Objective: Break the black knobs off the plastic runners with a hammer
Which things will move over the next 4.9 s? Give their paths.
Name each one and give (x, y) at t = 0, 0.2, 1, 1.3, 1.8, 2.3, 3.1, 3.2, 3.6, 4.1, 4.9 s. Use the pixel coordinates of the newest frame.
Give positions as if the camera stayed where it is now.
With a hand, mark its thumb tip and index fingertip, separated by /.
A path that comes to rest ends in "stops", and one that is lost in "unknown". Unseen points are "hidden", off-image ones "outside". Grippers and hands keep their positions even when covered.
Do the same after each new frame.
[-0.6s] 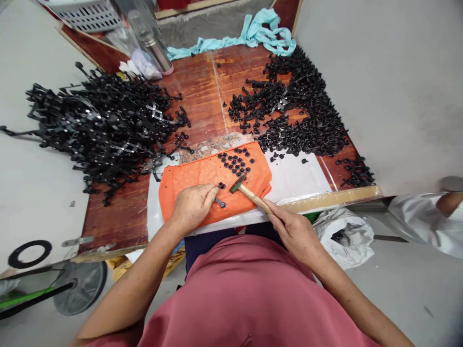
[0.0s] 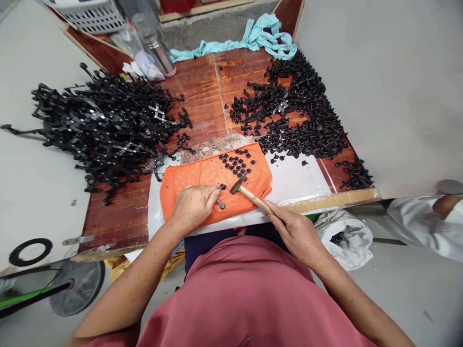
wooden-handled hammer: (254, 199) (252, 190) (245, 194) (248, 175) (257, 181) (271, 184) (273, 187) (274, 187) (265, 182) (264, 173) (252, 178)
black cross-shaped plastic runner: (218, 199) (217, 198) (218, 199) (228, 204) (232, 196) (225, 186) (229, 182) (229, 183) (230, 183) (230, 181) (247, 211)
left hand: (218, 191)/(214, 203) (218, 190)/(215, 202) (218, 190)/(216, 202) (232, 203)/(224, 197) (225, 196)/(224, 175) (220, 172)/(222, 176) (227, 169)/(229, 173) (228, 171)/(229, 173) (231, 174)/(230, 173) (228, 176)/(229, 173) (249, 205)/(249, 186)
right hand: (273, 217)/(264, 199) (275, 213)/(266, 190) (270, 210)/(258, 192) (247, 203)/(244, 196) (244, 209)/(249, 208) (267, 206)/(265, 201) (272, 207)/(269, 202) (272, 207)/(268, 203) (279, 198)/(272, 181) (275, 194)/(268, 174) (251, 196)/(246, 193)

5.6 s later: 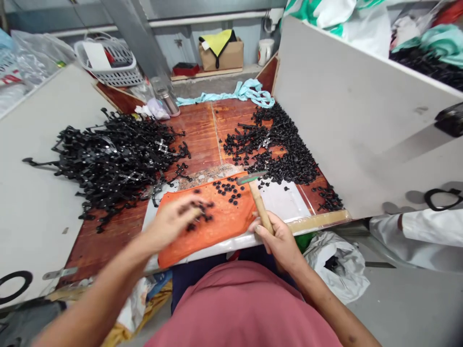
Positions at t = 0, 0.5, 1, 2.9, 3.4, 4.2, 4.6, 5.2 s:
wooden-handled hammer: (259, 203) (276, 211) (274, 214) hidden (253, 213) (271, 221) (271, 220) (261, 205)
black cross-shaped plastic runner: hidden hidden hidden hidden (232, 216) (210, 202) stops
left hand: (199, 205)/(202, 199) (204, 146)/(208, 145) (250, 132)/(256, 130) unknown
right hand: (256, 225)/(253, 217) (275, 222)/(270, 219) (271, 227)/(267, 225) unknown

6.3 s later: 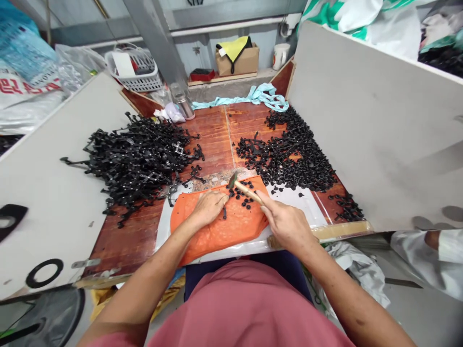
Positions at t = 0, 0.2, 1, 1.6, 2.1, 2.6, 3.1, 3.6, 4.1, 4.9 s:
wooden-handled hammer: (252, 195) (253, 188) (255, 201) (279, 215) (270, 206) (258, 196) (257, 201) (246, 198) (267, 202) (280, 222)
black cross-shaped plastic runner: (225, 206) (230, 213) (230, 209) (231, 203) (232, 203) (232, 203) (232, 204) (243, 226) (229, 212) (233, 219)
left hand: (225, 198)/(221, 207) (234, 207)/(229, 212) (225, 199)/(226, 202) (233, 195)/(228, 199) (233, 197)/(229, 200) unknown
right hand: (264, 208)/(257, 193) (253, 207)/(249, 201) (253, 224)/(253, 221) (276, 231)/(272, 224) (281, 223)/(273, 209) (273, 215)/(265, 197) (273, 217)/(264, 201) (242, 221)/(246, 214) (259, 225)/(261, 217) (288, 239)/(281, 225)

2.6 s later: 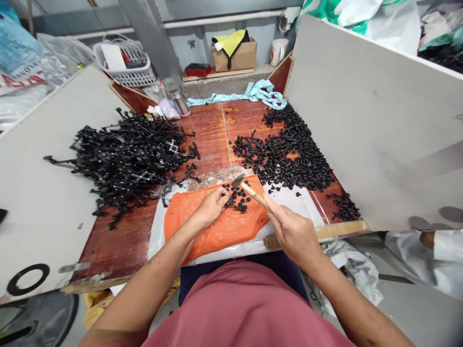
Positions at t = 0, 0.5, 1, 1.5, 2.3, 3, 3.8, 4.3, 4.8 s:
wooden-handled hammer: (256, 197) (255, 202) (244, 199) (266, 203) (279, 222) (261, 211) (295, 149) (294, 136) (267, 196)
black cross-shaped plastic runner: (229, 203) (230, 204) (240, 228) (226, 213) (231, 219) (231, 218) hidden hidden hidden
right hand: (271, 216)/(263, 197) (271, 217)/(262, 201) (240, 223)/(243, 215) (257, 226)/(259, 217) (286, 240)/(279, 225) (278, 231)/(269, 209) (299, 167)/(294, 162) (296, 153)/(299, 154) (263, 215)/(272, 224)

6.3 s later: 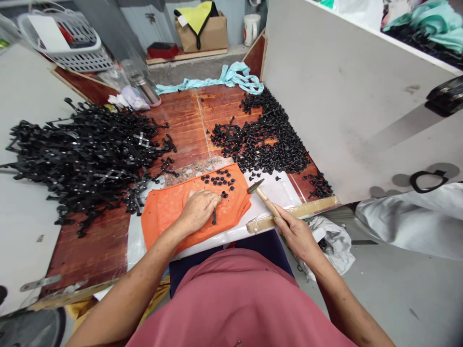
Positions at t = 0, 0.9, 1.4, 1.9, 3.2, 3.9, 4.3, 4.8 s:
wooden-handled hammer: (270, 205) (247, 196) (250, 185) (233, 200) (238, 209) (222, 185) (224, 185) (212, 184)
black cross-shaped plastic runner: (215, 210) (215, 211) (222, 211) (224, 212) (195, 195) (195, 197) (195, 197) (199, 195)
left hand: (220, 198)/(212, 211) (221, 198)/(216, 211) (222, 200)/(220, 211) (219, 200)/(225, 197) (198, 182)/(191, 194) (199, 183)/(197, 193) (198, 182)/(197, 193) (201, 187)/(201, 188)
right hand: (277, 218)/(272, 204) (262, 214)/(252, 194) (249, 204)/(244, 197) (231, 225)/(235, 218) (252, 220)/(242, 205) (239, 198)/(230, 182) (239, 198)/(230, 183) (210, 207)/(211, 196)

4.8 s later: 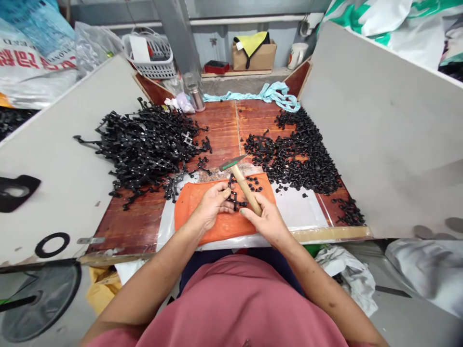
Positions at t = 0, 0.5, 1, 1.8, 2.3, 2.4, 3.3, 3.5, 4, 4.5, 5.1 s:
wooden-handled hammer: (245, 188) (236, 190) (264, 209) (260, 212) (249, 182) (247, 182) (283, 201) (292, 206) (290, 207) (294, 208) (267, 198)
black cross-shaped plastic runner: (232, 196) (239, 216) (216, 189) (224, 188) (226, 190) (226, 191) hidden hidden hidden hidden hidden
black cross-shaped plastic runner: hidden hidden hidden hidden hidden hidden hidden hidden (275, 149) (270, 168) (259, 213)
left hand: (237, 189)/(233, 190) (232, 220)/(238, 207) (221, 177)/(227, 177) (226, 172)/(226, 175) (225, 173)/(226, 175) (225, 173)/(225, 175) (162, 86)/(155, 87) (238, 130)/(241, 130) (275, 145)/(274, 146) unknown
right hand: (242, 209)/(242, 199) (240, 211)/(240, 213) (268, 224)/(262, 220) (266, 227)/(260, 222) (262, 199)/(256, 181) (261, 199)/(254, 182) unknown

